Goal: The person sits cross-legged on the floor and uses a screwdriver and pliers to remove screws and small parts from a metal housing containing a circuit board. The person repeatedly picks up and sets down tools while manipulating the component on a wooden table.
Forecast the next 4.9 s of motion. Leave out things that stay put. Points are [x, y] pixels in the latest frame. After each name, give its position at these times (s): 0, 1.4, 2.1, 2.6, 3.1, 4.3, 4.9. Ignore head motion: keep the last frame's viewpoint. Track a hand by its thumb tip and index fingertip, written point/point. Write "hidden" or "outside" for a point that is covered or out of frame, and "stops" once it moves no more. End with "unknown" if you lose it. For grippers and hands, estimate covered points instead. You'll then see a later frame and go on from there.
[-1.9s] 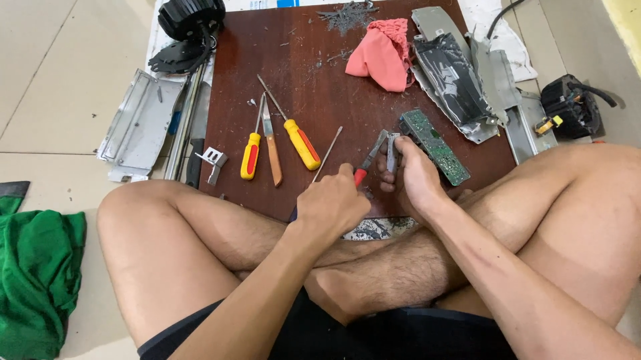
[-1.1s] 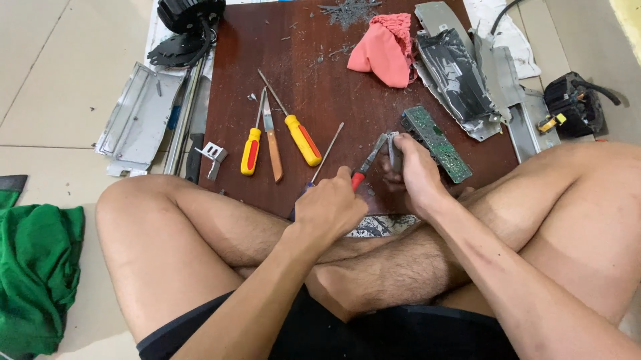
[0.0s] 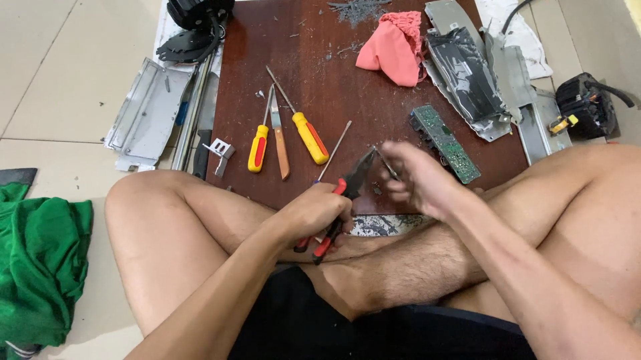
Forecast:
red and black pliers: [340, 195] [357, 183] [310, 168] [280, 155] stops
small flat metal strip component: [387, 164] [404, 148] [411, 149] stops
left hand: [347, 222]/[351, 223] [343, 194]/[343, 182] [301, 183]/[298, 171] [343, 162]/[341, 157] [360, 183]/[360, 172] [359, 166]/[356, 166] [358, 166]/[358, 166]
right hand: [383, 142]/[378, 156] [409, 149]/[408, 152] [391, 152]/[388, 148] [377, 162]/[371, 159] [364, 175]/[365, 168] [369, 167]/[362, 161] [364, 163]/[361, 157]

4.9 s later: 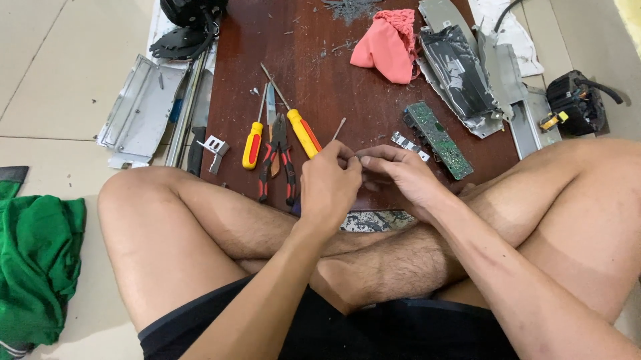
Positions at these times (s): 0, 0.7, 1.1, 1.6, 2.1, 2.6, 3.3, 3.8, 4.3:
red and black pliers: [277, 154] [277, 154] [277, 154] [299, 160] [291, 159] stops
wooden-handled knife: [271, 114] [271, 114] [271, 114] [274, 117] [269, 131] [351, 142] [379, 144] [371, 147] [373, 146]
blue-handled screwdriver: [335, 135] [335, 135] [335, 135] [321, 168] [322, 142] stops
short yellow and red screwdriver: [256, 129] [256, 129] [256, 129] [255, 130] [243, 142] [247, 134] stops
left hand: [354, 164]/[355, 164] [309, 172]/[302, 170] [272, 142]/[263, 139] [292, 140]/[278, 143] [266, 138]/[251, 140] [352, 154]/[353, 159] [377, 148]/[374, 136] [372, 151]/[375, 142] [374, 152]/[381, 141]
right hand: [360, 161]/[358, 154] [373, 166]/[371, 165] [372, 171]/[368, 167] [371, 170]/[368, 164] [378, 157]/[371, 153] [395, 138]/[386, 141] [397, 137]/[386, 131] [387, 140]/[380, 135] [388, 143]/[382, 144]

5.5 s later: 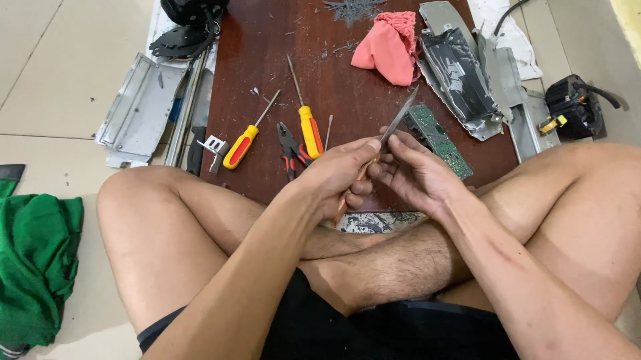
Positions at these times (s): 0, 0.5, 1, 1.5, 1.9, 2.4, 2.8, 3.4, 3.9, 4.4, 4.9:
wooden-handled knife: [377, 150] [389, 140] [394, 138] [390, 139] [387, 137] [359, 141] [364, 144] [335, 153] [255, 143] [113, 114] [261, 140]
left hand: [377, 141]/[385, 135] [387, 138]/[393, 136] [390, 141]/[396, 137] [388, 143]/[393, 139] [381, 146]/[384, 132] [378, 151]/[374, 145] [363, 155]/[365, 147] [354, 161]/[354, 169] [283, 150]/[273, 150] [136, 100]/[136, 104] [270, 159]/[259, 145]
right hand: [394, 137]/[387, 130] [408, 130]/[396, 124] [409, 127]/[394, 123] [401, 132]/[389, 127] [399, 133]/[390, 133] [393, 133]/[384, 137] [379, 146]/[372, 152] [410, 127]/[372, 141] [372, 176]/[371, 153] [407, 162]/[402, 156] [405, 167]/[407, 155]

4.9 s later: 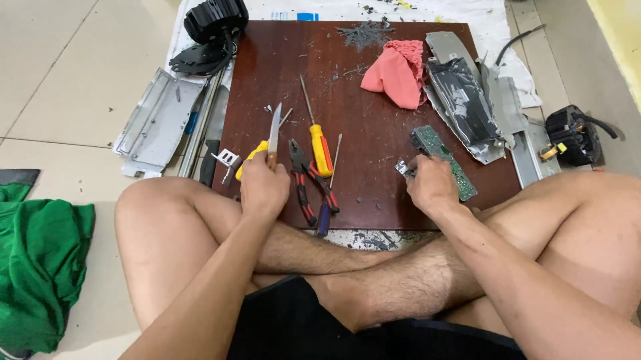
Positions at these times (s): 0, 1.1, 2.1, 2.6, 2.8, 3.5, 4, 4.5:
small flat metal strip component: [406, 170] [396, 174] [391, 178] [391, 180] [390, 180] [391, 181] stops
blue-handled screwdriver: [332, 184] [331, 179] [366, 208] [365, 205] [363, 205] [371, 208] stops
left hand: [280, 168]/[268, 155] [329, 181]/[313, 174] [389, 248]/[360, 213] [358, 231]/[359, 210] [352, 228]/[360, 216] [371, 237]/[365, 216] [380, 248]/[365, 217] [374, 238]/[369, 213]
right hand: [410, 182]/[411, 170] [401, 183]/[398, 173] [396, 185]/[393, 178] stops

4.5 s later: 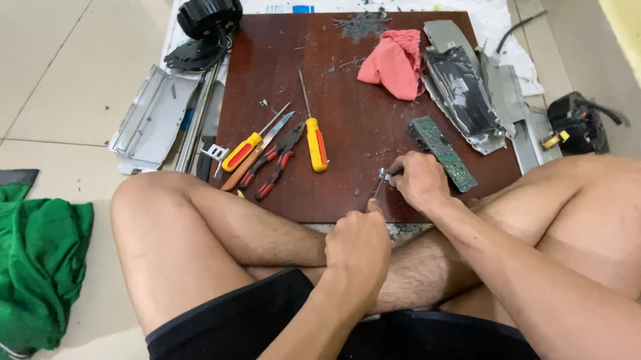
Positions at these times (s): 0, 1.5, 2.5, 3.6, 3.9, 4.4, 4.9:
wooden-handled knife: [257, 151] [257, 151] [257, 151] [270, 143] [294, 118] [378, 178] [378, 175]
small flat metal strip component: [387, 177] [384, 175] [388, 173] [398, 184] [396, 183] [392, 186] [390, 185]
blue-handled screwdriver: [373, 201] [371, 201] [366, 203] [326, 166] stops
short yellow and red screwdriver: [252, 141] [252, 141] [252, 141] [243, 135] stops
left hand: [373, 231]/[368, 206] [370, 232]/[363, 208] [366, 224]/[362, 208] [256, 152]/[243, 145] [292, 126]/[285, 122] [378, 175]/[378, 165] [384, 179]/[384, 169]
right hand: [396, 181]/[392, 175] [396, 182]/[391, 174] [396, 179]/[393, 173] [410, 165]/[378, 162] [399, 171]/[379, 169] [385, 173]/[383, 176] [384, 176]/[384, 179]

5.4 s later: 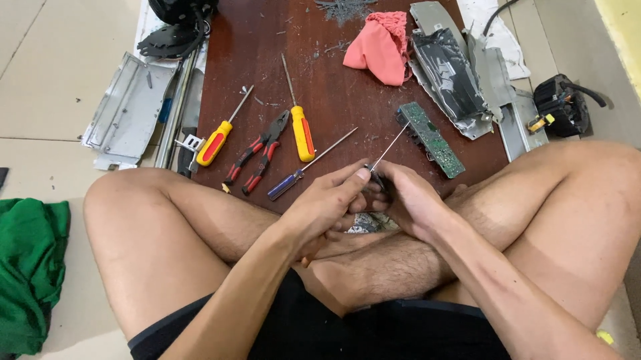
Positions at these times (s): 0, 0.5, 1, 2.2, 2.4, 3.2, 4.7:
wooden-handled knife: [365, 175] [369, 178] [361, 167] [343, 160] [358, 164] [367, 167] [323, 175]
left hand: [364, 171]/[365, 162] [376, 175]/[373, 163] [362, 169]/[372, 160] [344, 164]/[349, 157] [364, 167]/[364, 152] [363, 173]/[369, 155] [328, 174]/[327, 170]
right hand: [369, 171]/[373, 171] [370, 171]/[372, 175] [380, 171]/[368, 182] [379, 165]/[372, 184] [388, 157]/[376, 168] [379, 163]/[380, 168] [378, 172]/[379, 179]

